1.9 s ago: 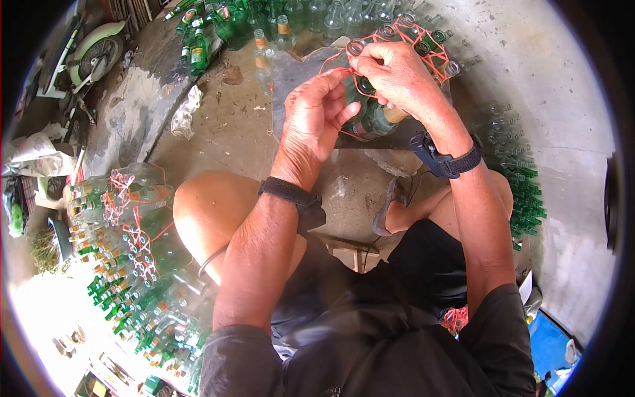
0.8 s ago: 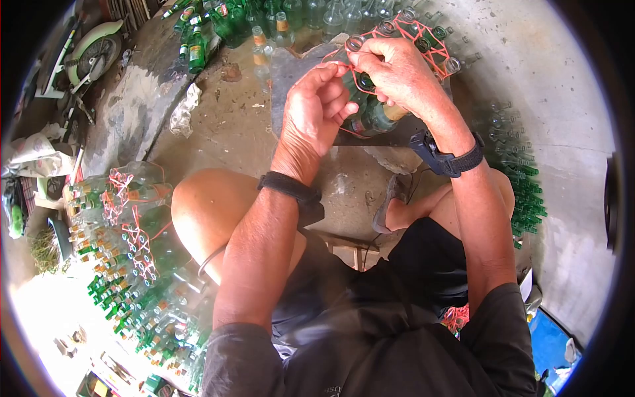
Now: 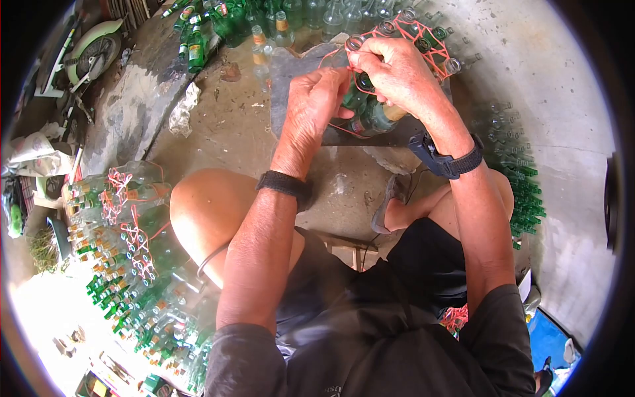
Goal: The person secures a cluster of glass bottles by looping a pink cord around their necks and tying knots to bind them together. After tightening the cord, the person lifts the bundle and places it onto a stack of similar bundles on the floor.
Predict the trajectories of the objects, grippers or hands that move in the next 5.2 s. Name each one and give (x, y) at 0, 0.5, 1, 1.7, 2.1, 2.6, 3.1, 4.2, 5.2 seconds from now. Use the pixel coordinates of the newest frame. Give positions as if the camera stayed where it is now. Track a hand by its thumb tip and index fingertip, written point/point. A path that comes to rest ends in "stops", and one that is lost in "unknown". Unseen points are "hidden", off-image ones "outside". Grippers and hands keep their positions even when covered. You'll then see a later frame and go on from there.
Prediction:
bundle of glass bottles tied with pink cord: (389, 75) (389, 76) (389, 75) (389, 76) (388, 76) (389, 77) (382, 82) (410, 82) (410, 78)
left hand: (345, 71)/(348, 88) (340, 72)/(344, 86) (340, 74)/(347, 87) (345, 66)/(348, 85) (344, 69)/(347, 85) (341, 70)/(346, 85) (325, 67)/(331, 74) (359, 26)/(393, 8) (389, 74)/(442, 62)
right hand: (358, 56)/(358, 70) (357, 52)/(364, 65) (364, 56)/(370, 68) (362, 54)/(372, 67) (362, 55)/(375, 66) (367, 54)/(377, 65) (417, 32)/(411, 26) unknown

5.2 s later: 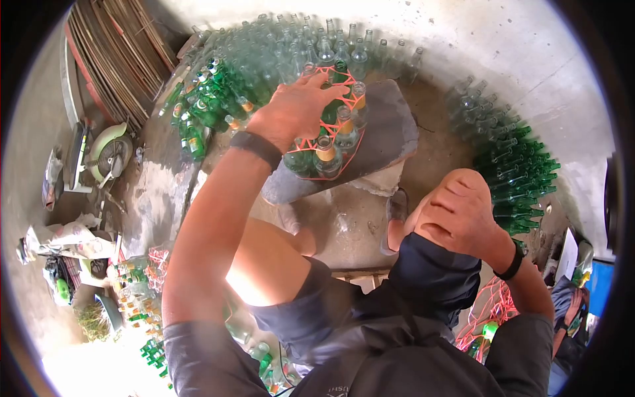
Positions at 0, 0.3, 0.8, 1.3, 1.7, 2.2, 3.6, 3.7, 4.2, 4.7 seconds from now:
bundle of glass bottles tied with pink cord: (323, 121) (320, 121) (320, 119) (322, 126) (322, 116) (320, 107) (254, 120) (227, 129) (140, 198) (121, 249)
left hand: (309, 126)/(346, 91) (318, 124)/(342, 94) (332, 116)/(339, 100) (331, 120)/(343, 98) (328, 122)/(337, 102) (340, 110)/(337, 104) (253, 132)/(258, 109) (228, 139)/(231, 115) (136, 204)/(138, 178) (115, 253)/(108, 237)
right hand: (431, 224)/(430, 216) (426, 223)/(429, 216) (420, 219)/(421, 210) (419, 212)/(420, 204) (428, 198)/(423, 183) (417, 186)/(419, 176) (385, 236)/(396, 233) (393, 248)/(402, 242) (391, 264)/(381, 244) (387, 257)/(370, 239)

